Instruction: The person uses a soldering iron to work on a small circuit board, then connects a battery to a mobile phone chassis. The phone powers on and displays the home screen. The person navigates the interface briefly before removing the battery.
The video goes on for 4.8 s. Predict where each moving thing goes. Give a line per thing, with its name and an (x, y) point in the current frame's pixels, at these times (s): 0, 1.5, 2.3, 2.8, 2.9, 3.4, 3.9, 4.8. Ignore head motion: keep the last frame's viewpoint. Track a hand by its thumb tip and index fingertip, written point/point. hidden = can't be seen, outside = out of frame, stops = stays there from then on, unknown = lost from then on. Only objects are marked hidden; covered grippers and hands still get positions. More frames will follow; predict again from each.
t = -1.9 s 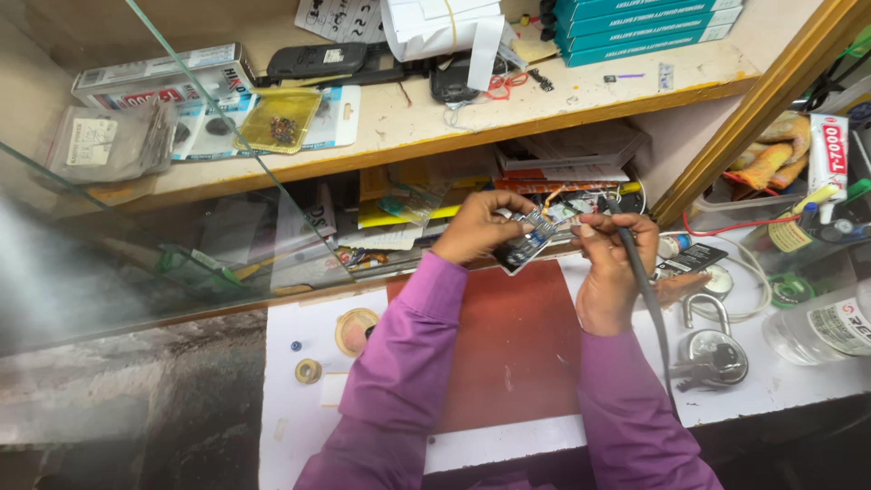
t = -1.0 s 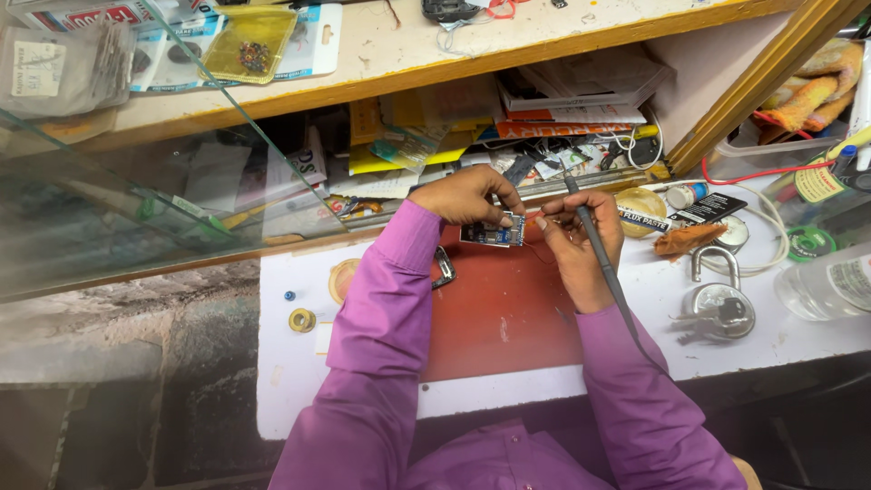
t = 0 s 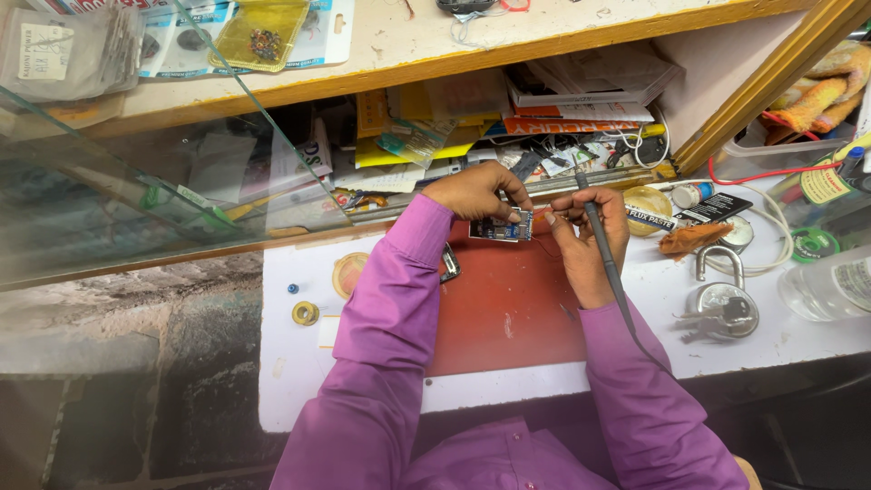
small phone circuit board: (502, 226) (499, 208) (503, 211) (504, 213) (504, 213) (505, 215) (505, 215) (581, 207)
gray soldering iron: (603, 246) (627, 256) (618, 245) (618, 246) (618, 246) (619, 246) (619, 245) (661, 240)
left hand: (515, 224)/(527, 213) (510, 200)/(519, 187) (516, 206)/(522, 189) (516, 207)/(524, 189) (516, 207)/(524, 189) (519, 209)/(525, 192) (518, 209)/(523, 192) (585, 186)/(583, 175)
right hand: (551, 216)/(578, 196) (588, 224)/(588, 212) (581, 218)/(577, 210) (582, 217)/(577, 210) (582, 217)/(577, 210) (581, 217)/(577, 210) (582, 217)/(578, 210) (605, 209)/(655, 186)

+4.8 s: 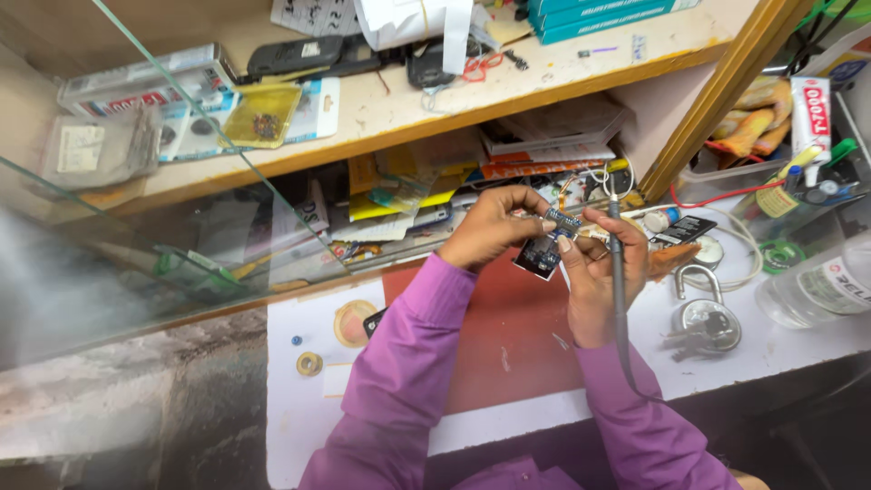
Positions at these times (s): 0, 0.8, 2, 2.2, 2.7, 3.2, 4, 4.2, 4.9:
small phone circuit board: (547, 245) (556, 230) (557, 222) (557, 222) (557, 223) (558, 224) (543, 368) (528, 377) (466, 375)
gray soldering iron: (618, 269) (630, 245) (626, 238) (626, 238) (627, 239) (629, 240) (577, 333) (559, 337) (488, 351)
small round wired speaker: hidden hidden hidden hidden hidden hidden (450, 248) (444, 313) (415, 353)
left hand: (549, 226)/(546, 216) (537, 198)/(539, 197) (536, 196)/(541, 194) (537, 197)/(542, 195) (536, 196)/(541, 195) (535, 197)/(540, 197) (465, 261)/(480, 253) (440, 317)/(462, 303) (405, 379)/(421, 378)
right hand: (566, 246)/(605, 222) (568, 226)/(610, 197) (569, 217)/(604, 193) (569, 218)/(604, 192) (568, 219)/(607, 193) (572, 219)/(609, 196) (542, 362)/(543, 334) (526, 370)/(525, 340) (467, 374)/(459, 345)

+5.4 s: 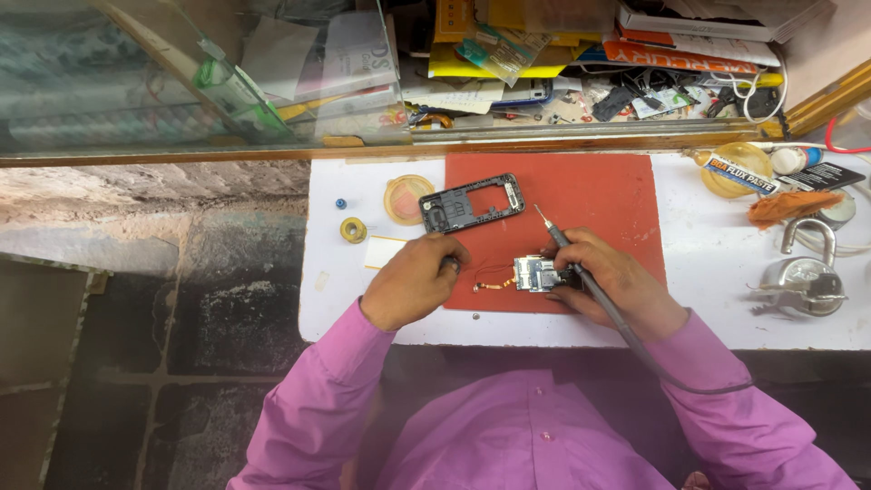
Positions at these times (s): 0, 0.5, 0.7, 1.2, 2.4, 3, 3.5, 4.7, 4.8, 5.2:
gray soldering iron: (582, 271) (600, 260) (589, 265) (600, 286) (578, 268) (565, 260) (561, 280) (572, 262) (589, 255) (635, 275)
small round wired speaker: (450, 264) (470, 258) (471, 260) (461, 258) (484, 284) (479, 262) (470, 248) (481, 261) stops
left hand: (451, 264)/(464, 260) (498, 268)/(491, 261) (503, 269)/(496, 264) (489, 252)/(480, 250) (454, 228)/(486, 261) (507, 261)/(503, 265) (499, 238)/(497, 240) (506, 263)/(504, 261) (502, 262)/(500, 261) (498, 263)/(493, 263)
right hand: (550, 297)/(558, 262) (568, 258)/(578, 246) (551, 263)/(567, 247) (548, 284)/(583, 279) (531, 277)/(560, 263) (526, 264)/(545, 245) (508, 290)/(544, 270) (535, 260)/(554, 248) (559, 252)/(566, 241) (611, 268)/(614, 250)

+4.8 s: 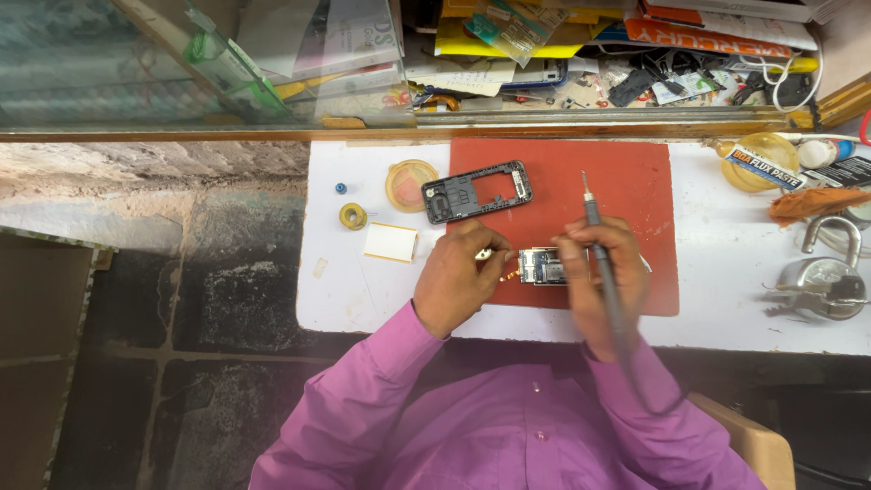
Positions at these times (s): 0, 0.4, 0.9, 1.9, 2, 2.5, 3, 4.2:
gray soldering iron: (600, 250) (648, 273) (613, 304) (592, 291) (592, 291) (593, 291) (593, 290) (617, 295)
right hand: (568, 246)/(577, 234) (622, 264)/(627, 246) (574, 288)/(584, 279) (563, 280)/(569, 270) (563, 280)/(569, 270) (563, 280)/(570, 270) (564, 279)/(568, 269) (586, 275)/(586, 267)

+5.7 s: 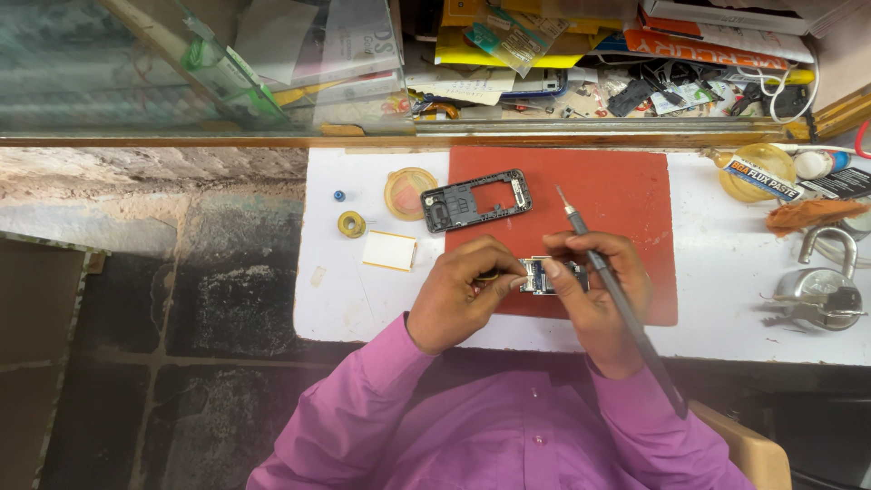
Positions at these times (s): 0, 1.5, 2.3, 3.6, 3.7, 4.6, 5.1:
gray soldering iron: (599, 264) (596, 281) (668, 218) (671, 239) stops
flux paste tube: (759, 178) (759, 178) (759, 178) (722, 176) (717, 174) (698, 161) (710, 217)
orange cloth: (812, 215) (812, 215) (812, 215) (812, 215) (812, 215) (812, 215) (830, 236)
small round wired speaker: (480, 282) (474, 265) (497, 273) (491, 294) (489, 293) (475, 285) (463, 278)
left hand: (518, 282)/(518, 274) (502, 259)/(498, 255) (531, 263)/(530, 262) (529, 289)/(526, 276) (525, 288)/(522, 275) (512, 280)/(510, 268) (498, 268)/(494, 258)
right hand: (553, 266)/(574, 242) (562, 271)/(575, 255) (687, 211)/(652, 212) (742, 186)/(738, 165) (730, 180)/(725, 162) (714, 161)/(713, 152) (707, 248)/(717, 229)

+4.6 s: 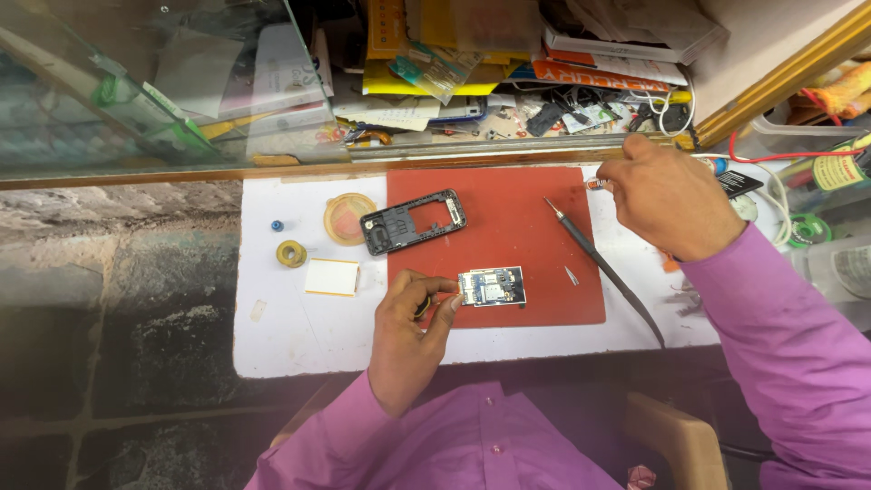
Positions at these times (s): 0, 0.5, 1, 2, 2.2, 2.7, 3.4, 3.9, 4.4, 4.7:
small phone circuit board: (493, 287) (493, 287) (493, 287) (493, 287) (493, 287) (493, 287) (481, 293) stops
flux paste tube: (606, 185) (620, 232) stops
orange cloth: (667, 255) (708, 241) (699, 249) stops
small round wired speaker: (422, 308) (410, 302) (411, 302) (405, 303) (406, 303) (406, 305) hidden hidden hidden hidden
small thin flux applicator: hidden hidden hidden (586, 192) (585, 192) (596, 207) (480, 282) stops
left hand: (457, 301)/(454, 289) (443, 290)/(439, 281) (442, 290)/(440, 282) (435, 291)/(433, 283) (436, 291)/(434, 283) (437, 294)/(435, 285) (459, 317)/(462, 302) stops
right hand: (617, 184)/(616, 177) (620, 258)/(626, 241) (581, 283)/(582, 275) (587, 197)/(583, 189) (586, 196)/(581, 189) (608, 225)/(604, 213) (489, 291)/(484, 280) (482, 289)/(477, 280) stops

